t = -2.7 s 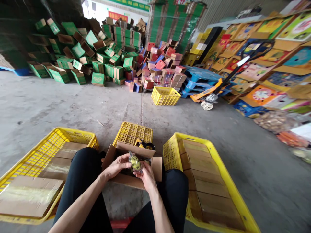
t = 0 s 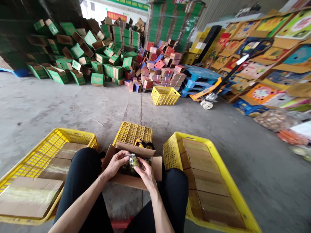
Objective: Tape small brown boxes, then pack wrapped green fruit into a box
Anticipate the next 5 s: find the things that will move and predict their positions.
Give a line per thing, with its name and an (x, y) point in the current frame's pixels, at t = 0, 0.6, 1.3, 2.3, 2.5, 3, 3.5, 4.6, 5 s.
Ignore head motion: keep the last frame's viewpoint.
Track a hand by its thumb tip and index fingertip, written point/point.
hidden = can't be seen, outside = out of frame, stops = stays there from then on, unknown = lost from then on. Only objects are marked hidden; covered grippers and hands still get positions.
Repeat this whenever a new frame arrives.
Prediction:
left hand: (129, 157)/(129, 155) (133, 164)/(135, 158) (134, 166)/(135, 156) (131, 159)/(129, 156) (130, 158)/(128, 157) (129, 156)/(128, 155) (129, 157)/(126, 154) (128, 155)/(129, 156) (128, 156)/(130, 154)
right hand: (135, 166)/(136, 157) (136, 164)/(137, 157) (147, 159)/(145, 160) (142, 161)/(143, 160) (143, 161)/(143, 161) (142, 161)/(143, 162) (143, 160)/(143, 158) stops

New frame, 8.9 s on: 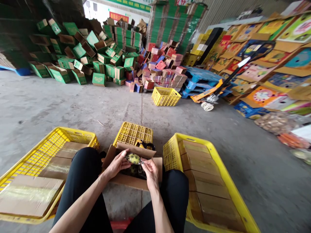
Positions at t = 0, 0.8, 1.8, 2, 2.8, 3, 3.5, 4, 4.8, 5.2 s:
left hand: (127, 152)/(130, 150) (130, 159)/(129, 147) (129, 156)/(133, 155) (129, 156)/(133, 154) (129, 156)/(129, 159) (128, 155)/(128, 158) (128, 153)/(131, 153) (131, 161)/(132, 154) (129, 155)/(126, 160) (130, 158)/(129, 161)
right hand: (142, 163)/(144, 164) (142, 162)/(144, 155) (144, 160)/(143, 160) (144, 160)/(144, 160) (144, 160)/(145, 153) (140, 163)/(142, 153) (142, 160)/(140, 158) (144, 159)/(141, 160) (141, 162)/(142, 156) (132, 169)/(136, 157)

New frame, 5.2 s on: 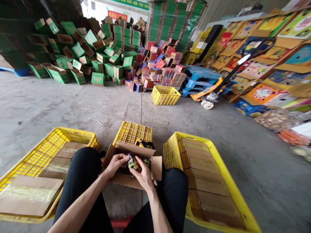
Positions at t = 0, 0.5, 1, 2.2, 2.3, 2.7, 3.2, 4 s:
plastic-wrapped green fruit: (133, 164) (138, 159) (135, 161) (135, 159) (136, 158) (135, 160) (146, 164) (141, 166)
left hand: (130, 157)/(129, 161) (132, 160)/(136, 160) (132, 163)/(133, 157) (130, 159)/(131, 154) (130, 158)/(130, 156) (129, 157)/(128, 159) (127, 157)/(126, 155) (126, 166)/(128, 165)
right hand: (132, 169)/(136, 156) (138, 164)/(139, 156) (138, 163)/(144, 151) (143, 160)/(143, 156) (143, 160)/(144, 156) (141, 162)/(142, 155) (151, 165)/(149, 167) (141, 166)/(143, 173)

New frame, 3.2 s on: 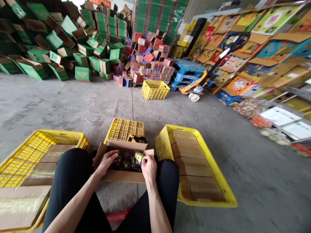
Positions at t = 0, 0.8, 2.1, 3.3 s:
plastic-wrapped green fruit: (117, 160) (117, 159) (124, 157) (127, 155)
left hand: (119, 153)/(119, 151) (120, 162)/(122, 161) (122, 151)/(124, 152) (121, 149)/(119, 155)
right hand: (144, 158)/(142, 160) (134, 160)/(137, 166) (129, 155)/(127, 159) (136, 153)/(135, 152)

